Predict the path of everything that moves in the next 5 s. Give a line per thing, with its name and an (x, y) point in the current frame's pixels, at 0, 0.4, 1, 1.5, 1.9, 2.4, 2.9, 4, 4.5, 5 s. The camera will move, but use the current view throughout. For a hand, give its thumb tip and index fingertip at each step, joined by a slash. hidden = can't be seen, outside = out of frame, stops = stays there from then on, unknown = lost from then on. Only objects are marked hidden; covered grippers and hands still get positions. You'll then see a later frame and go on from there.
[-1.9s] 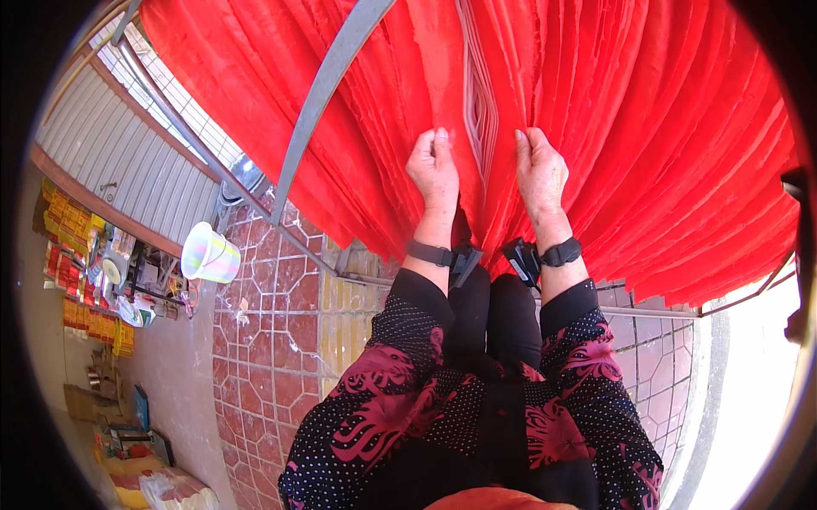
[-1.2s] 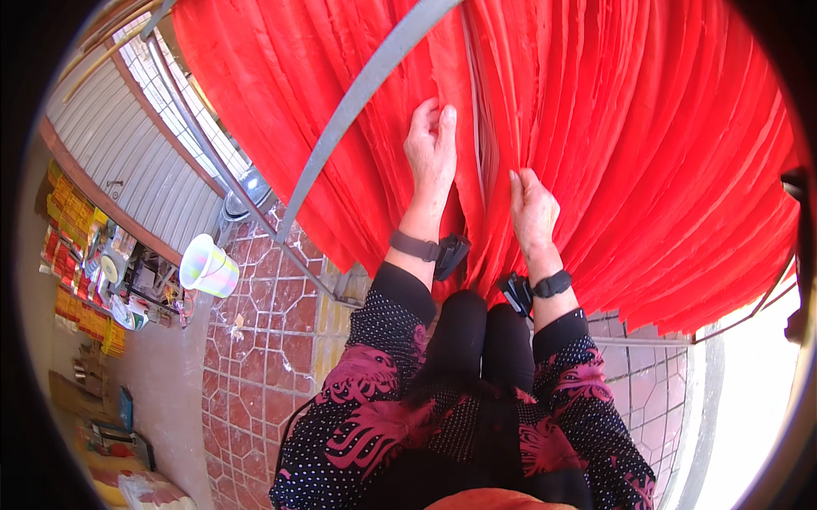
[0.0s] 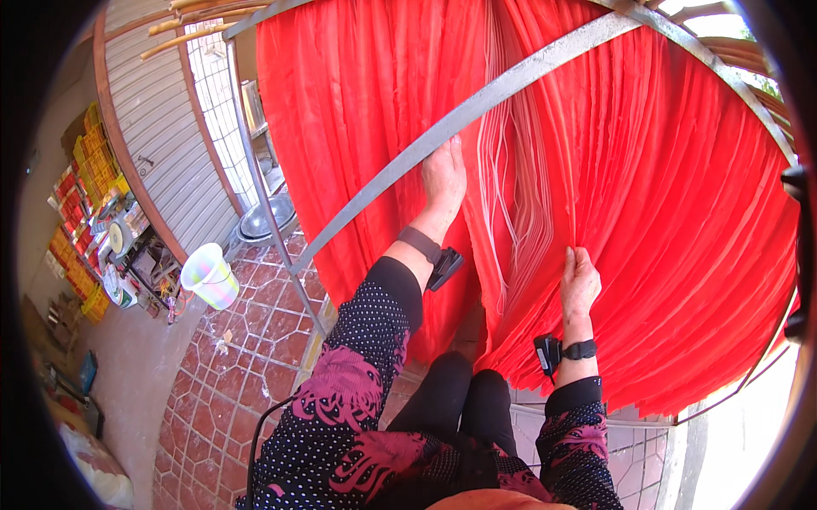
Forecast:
red fabric sleeve with white ribs: (513, 185) (519, 206) (513, 222) (509, 240) (504, 259) (487, 278) (491, 278) (477, 299) stops
left hand: (457, 137)/(451, 130) (490, 208)/(471, 215) (486, 293)/(482, 296) (484, 304)/(485, 303) (481, 306)/(481, 309) (452, 290)/(454, 290) (471, 306)/(464, 306) (432, 294)/(419, 306) (418, 290)/(419, 304) (437, 305)/(430, 302)
right hand: (570, 249)/(570, 257) (560, 252)/(561, 261) (512, 263)/(518, 266) (493, 295)/(498, 297) (492, 307)/(491, 315) (497, 320)/(496, 324) (492, 317)/(494, 324) (517, 316)/(519, 321) (528, 315)/(527, 318) (516, 314)/(519, 316)

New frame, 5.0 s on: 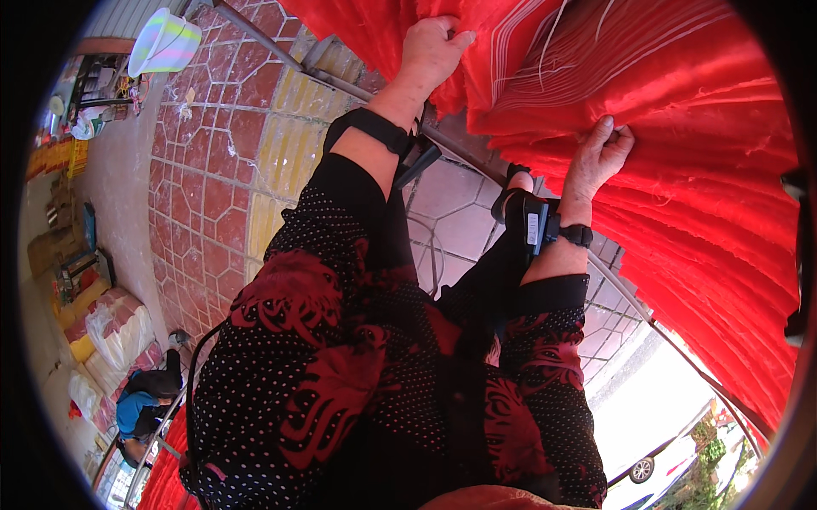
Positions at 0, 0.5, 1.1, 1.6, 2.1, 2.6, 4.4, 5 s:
red fabric sleeve with white ribs: (562, 57) (560, 62) (557, 71) (545, 70) (552, 71) (557, 25) hidden hidden
left hand: (473, 36)/(460, 28) (496, 83)/(471, 79) (484, 97)/(467, 100) (445, 77)/(433, 85) (419, 69)/(409, 74) (441, 86)/(431, 92) unknown
right hand: (609, 119)/(609, 121) (585, 109)/(575, 124) (596, 118)/(577, 122) (624, 130)/(600, 134) (642, 146)/(617, 144) (588, 125)/(574, 136) unknown

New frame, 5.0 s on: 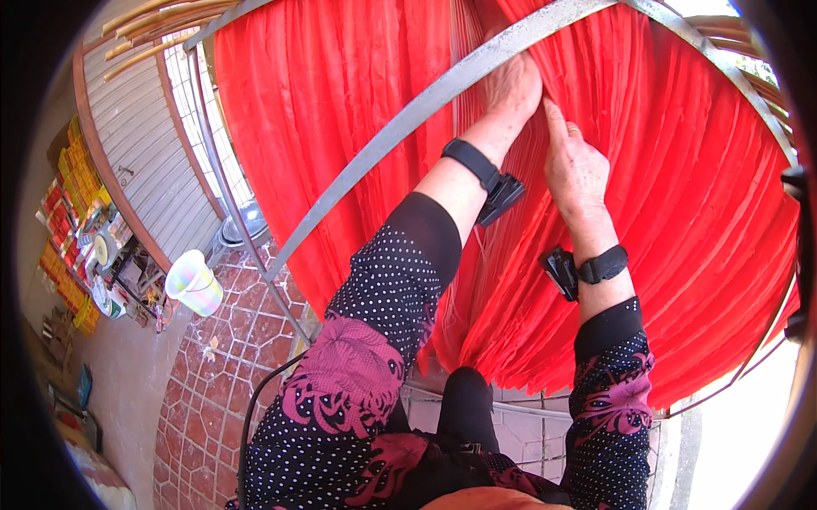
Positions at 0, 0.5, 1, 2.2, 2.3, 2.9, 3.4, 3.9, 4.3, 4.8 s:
red fabric sleeve with white ribs: (500, 223) (511, 205) (481, 192) (482, 216) (484, 218) (479, 229) (481, 221) (483, 226) (487, 227) (479, 213)
left hand: (525, 43)/(518, 33) (502, 109)/(489, 83) (511, 237)/(496, 208) (485, 242)/(480, 234) (486, 244)/(480, 237) (472, 240)/(471, 235) (483, 234)/(478, 227) (480, 236)/(477, 231) (477, 239)/(477, 234) (481, 227)/(484, 228)
right hand: (563, 146)/(551, 103) (549, 148)/(555, 118) (498, 183)/(515, 169) (503, 217)/(504, 217) (507, 219)/(508, 220) (503, 236)/(502, 229) (496, 242)/(495, 230) (504, 242)/(508, 232) (507, 244)/(508, 234) (504, 249)/(500, 240)

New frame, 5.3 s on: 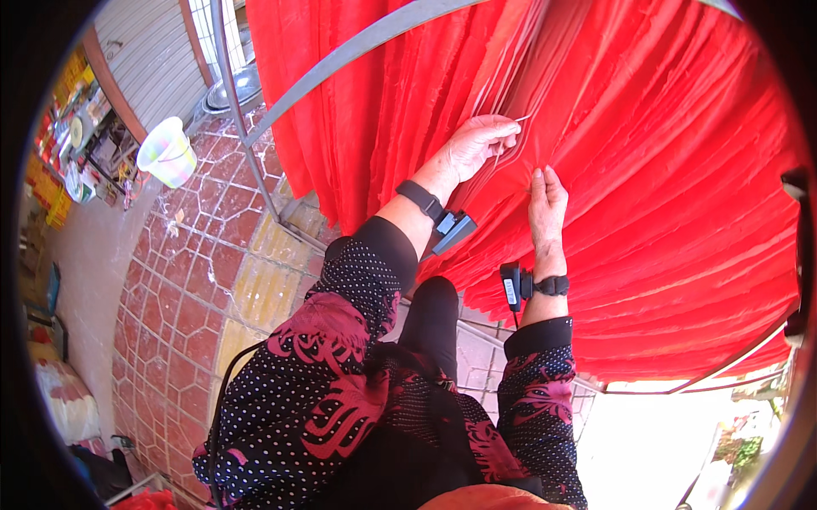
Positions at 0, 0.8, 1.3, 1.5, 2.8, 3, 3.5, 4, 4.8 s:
red fabric sleeve with white ribs: (526, 108) (537, 92) (540, 83) (539, 85) (502, 119) (492, 149) hidden hidden hidden
red fabric sleeve with white ribs: hidden hidden hidden hidden hidden hidden (424, 155) (429, 156) (434, 170)
left hand: (512, 125)/(519, 129) (520, 107)/(530, 117) (523, 92)/(533, 101) (532, 91)/(543, 98) (470, 166)/(472, 149) (460, 216)/(462, 199) (397, 215)/(391, 199) (399, 203)/(398, 201) (402, 218)/(405, 221)
right hand: (536, 171)/(528, 167) (535, 171)/(528, 172) (534, 171)/(526, 173) (535, 173)/(526, 172) (465, 251)/(464, 242) (435, 297)/(440, 279) (438, 300)/(448, 288) (426, 300)/(436, 290) (429, 298)/(439, 287)

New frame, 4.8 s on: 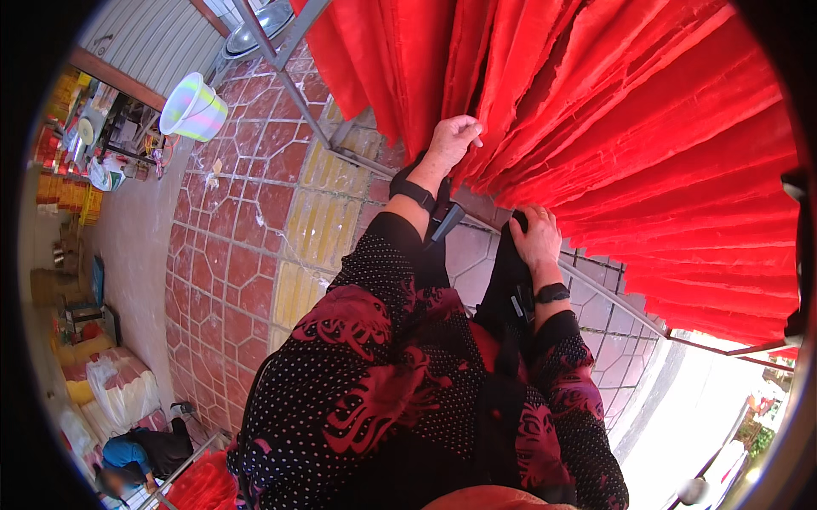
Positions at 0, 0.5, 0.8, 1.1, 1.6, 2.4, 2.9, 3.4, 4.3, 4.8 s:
red fabric sleeve with white ribs: (513, 70) (520, 78) (522, 82) (516, 88) (509, 84) (509, 101) (503, 105) (485, 118) (513, 104) (508, 100)
left hand: (479, 126)/(482, 130) (487, 137)/(490, 140) (488, 139)/(492, 142) (461, 125)/(461, 125) (455, 122)/(456, 125) (468, 132)/(469, 136) (482, 147)/(480, 151) (439, 118)/(439, 117) (499, 140)/(493, 133) (496, 138)/(493, 133)
right hand: (514, 221)/(524, 208) (508, 123)/(523, 112) (518, 114)/(524, 115) (532, 126)/(527, 124) (527, 130)/(523, 128) (526, 146)/(523, 150) (485, 152)/(500, 137) (506, 140)/(498, 140) stops

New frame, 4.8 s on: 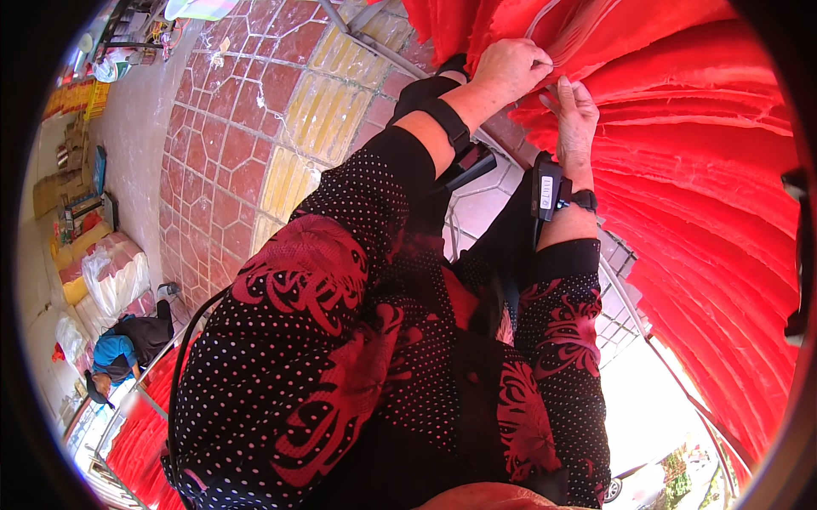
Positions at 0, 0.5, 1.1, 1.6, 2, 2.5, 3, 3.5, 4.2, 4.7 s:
red fabric sleeve with white ribs: (581, 33) (576, 40) (578, 37) (580, 35) (589, 27) (594, 24) (596, 21) (597, 25) (580, 31) (578, 41)
left hand: (549, 70)/(547, 62) (548, 72)/(546, 66) (548, 69)/(546, 56) (546, 60)/(547, 57) (562, 76)/(564, 72) (560, 57)/(565, 53) (557, 52)/(565, 54) (556, 53)/(568, 54) (542, 58)/(544, 52) (535, 42)/(536, 37)
right hand: (563, 80)/(554, 80) (564, 83)/(555, 86) (563, 81)/(554, 79) (564, 83)/(554, 85) (564, 84)/(554, 83) (562, 82)/(553, 83) (560, 81)/(552, 81) (562, 83)/(551, 81) (567, 83)/(556, 83) (586, 88)/(576, 88)

